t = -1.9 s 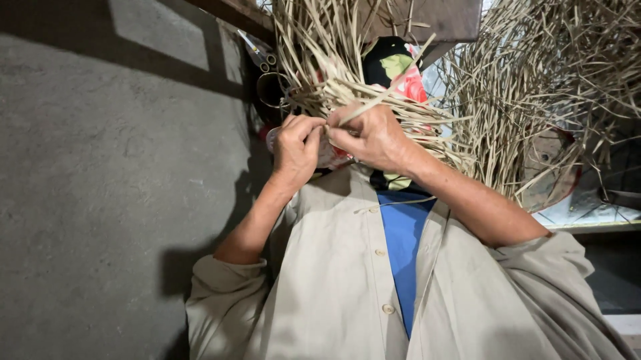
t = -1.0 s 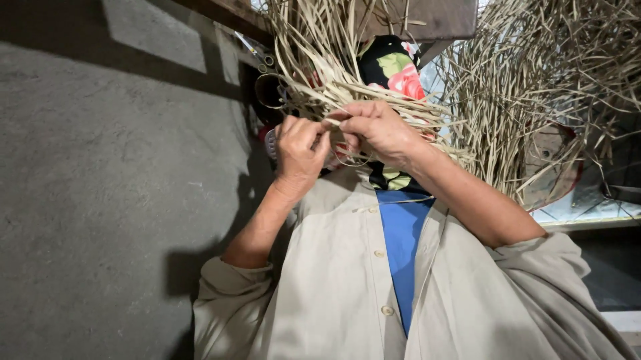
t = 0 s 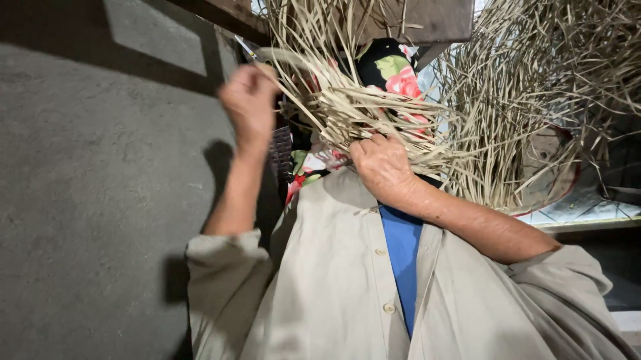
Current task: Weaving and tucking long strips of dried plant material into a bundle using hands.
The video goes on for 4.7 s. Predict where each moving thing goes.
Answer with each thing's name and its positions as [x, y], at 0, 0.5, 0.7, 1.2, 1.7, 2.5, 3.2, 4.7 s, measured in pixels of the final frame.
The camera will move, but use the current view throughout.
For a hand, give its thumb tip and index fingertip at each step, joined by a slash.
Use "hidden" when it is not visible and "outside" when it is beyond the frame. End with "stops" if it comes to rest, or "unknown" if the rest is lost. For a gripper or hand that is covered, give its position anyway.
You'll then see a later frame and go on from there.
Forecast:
partly woven bundle of dried plant strips: [343, 112] [342, 108] [342, 106] [335, 100] [338, 101] [335, 107] stops
left hand: [274, 79]/[278, 78] [329, 128]/[327, 128] [331, 131]/[328, 126] [323, 129]/[318, 124] [325, 123]/[324, 125] [310, 144]/[310, 151] [314, 137]/[313, 133] [318, 130]/[313, 136]
right hand: [357, 154]/[359, 156] [348, 151]/[357, 152] [338, 139]/[333, 131] [327, 132]/[330, 124] [333, 130]/[334, 122] [345, 130]/[328, 113] [328, 150]/[329, 151] [331, 152]/[338, 156]

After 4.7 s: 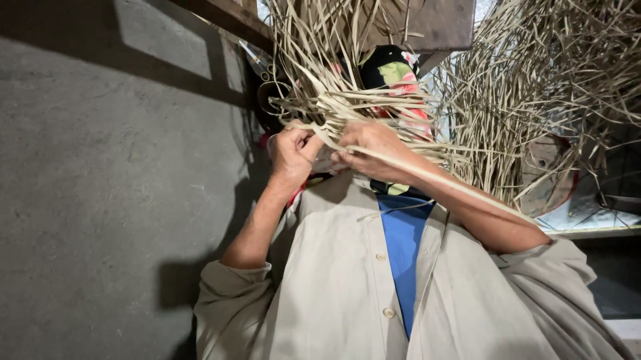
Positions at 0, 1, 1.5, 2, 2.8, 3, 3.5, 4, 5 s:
left hand: [320, 132]/[315, 138] [322, 133]/[318, 134] [320, 131]/[311, 133] [282, 65]/[283, 67] [323, 133]/[317, 140] [322, 133]/[318, 138] [323, 125]/[318, 135] [340, 165]/[339, 168] [313, 141]/[315, 136]
right hand: [333, 153]/[340, 157] [335, 122]/[329, 117] [335, 159]/[333, 135] [346, 154]/[347, 154] [318, 124]/[314, 116] [319, 128]/[320, 120] [289, 225]/[281, 218] [340, 142]/[338, 133] [315, 134]/[316, 127]

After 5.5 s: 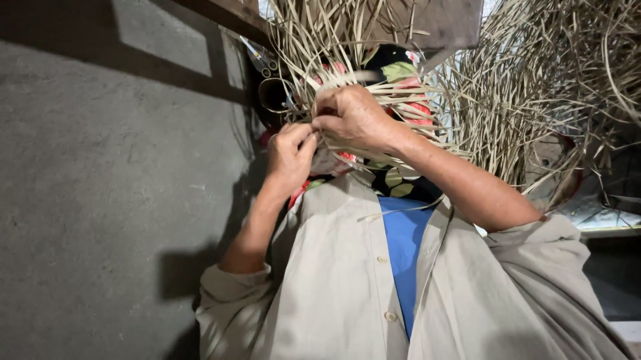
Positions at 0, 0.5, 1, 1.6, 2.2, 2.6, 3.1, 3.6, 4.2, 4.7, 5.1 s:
left hand: [316, 137]/[318, 140] [325, 137]/[328, 137] [324, 138]/[325, 135] [322, 138]/[320, 146] [325, 136]/[325, 139] [328, 137]/[325, 143] [328, 139]/[321, 145] [329, 130]/[315, 147] [278, 70]/[282, 70] [231, 60]/[229, 59] [328, 134]/[320, 138]
right hand: [313, 126]/[315, 122] [324, 135]/[322, 133] [333, 148]/[338, 150] [318, 141]/[310, 133] [331, 158]/[332, 153] [349, 147]/[356, 146] [340, 139]/[331, 136] [357, 130]/[382, 93] [373, 155]/[370, 159] [368, 157]/[372, 159] [375, 83]/[392, 65]

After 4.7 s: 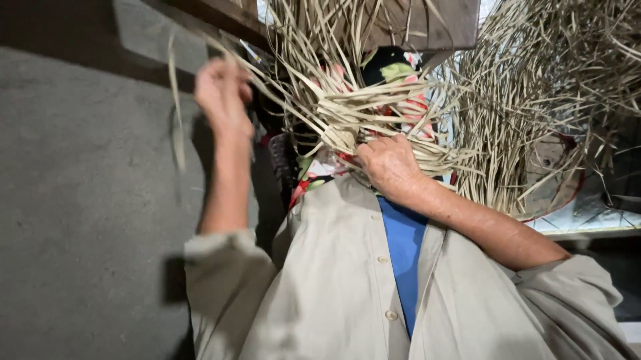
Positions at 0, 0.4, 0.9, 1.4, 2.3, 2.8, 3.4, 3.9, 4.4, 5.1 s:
partly woven bundle of dried plant strips: [342, 118] [345, 114] [339, 125] [347, 126] [354, 131] [352, 129] [353, 122] [351, 118] [350, 116] [344, 116]
left hand: [230, 65]/[228, 65] [326, 137]/[319, 141] [308, 138]/[302, 142] [308, 150]/[311, 152] [343, 145]/[323, 134] [310, 141]/[306, 132] [340, 135]/[334, 136] [340, 134]/[334, 137] [344, 131]/[337, 127] [335, 135]/[329, 134]
right hand: [366, 160]/[370, 161] [372, 86]/[389, 68] [351, 185]/[373, 107] [359, 177]/[367, 171] [355, 181]/[364, 179] [371, 173]/[375, 156] [398, 166]/[365, 164] [356, 133]/[360, 130] [357, 119]/[362, 115] [340, 129]/[333, 126]

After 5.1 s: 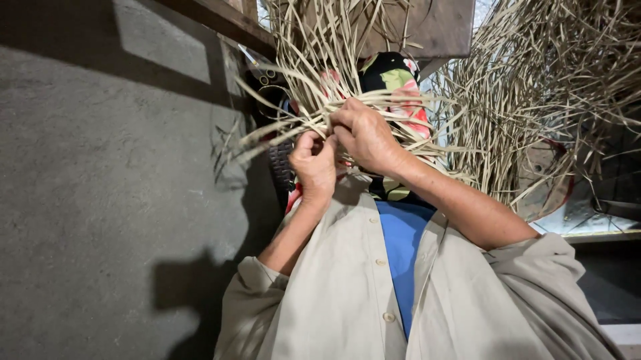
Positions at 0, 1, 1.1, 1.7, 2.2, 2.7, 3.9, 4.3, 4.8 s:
left hand: [334, 137]/[328, 136] [334, 129]/[332, 139] [332, 129]/[329, 140] [321, 167]/[317, 169] [325, 146]/[317, 148] [320, 151]/[318, 146] [326, 143]/[328, 140] [323, 142]/[325, 139] [324, 144]/[322, 145]
right hand: [338, 131]/[331, 127] [298, 198]/[297, 196] [285, 233]/[283, 233] [328, 173]/[314, 165] [348, 163]/[361, 165] [326, 149]/[335, 149] [329, 155]/[328, 149] [336, 158]/[339, 156] [319, 136]/[312, 130]

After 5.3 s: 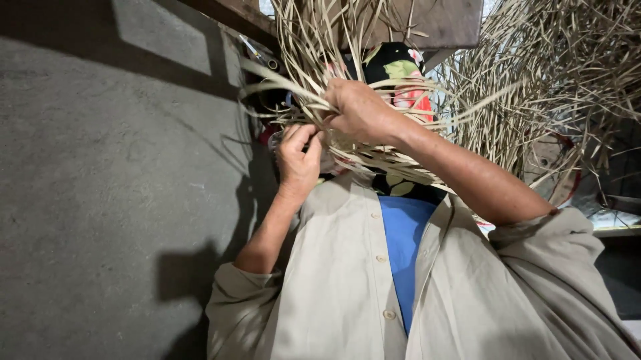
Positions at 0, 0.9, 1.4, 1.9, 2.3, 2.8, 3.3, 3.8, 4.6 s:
left hand: [320, 133]/[322, 135] [329, 133]/[325, 139] [325, 139]/[323, 142] [322, 129]/[316, 127] [281, 99]/[284, 91] [268, 106]/[277, 117] [328, 126]/[324, 133] [333, 125]/[326, 133] [320, 137]/[323, 133]
right hand: [325, 130]/[333, 121] [346, 148]/[358, 142] [339, 133]/[344, 147] [341, 179]/[332, 154] [358, 164]/[365, 164] [345, 173]/[370, 160] [345, 127]/[355, 122] [348, 148]/[350, 142] [323, 131]/[326, 128]

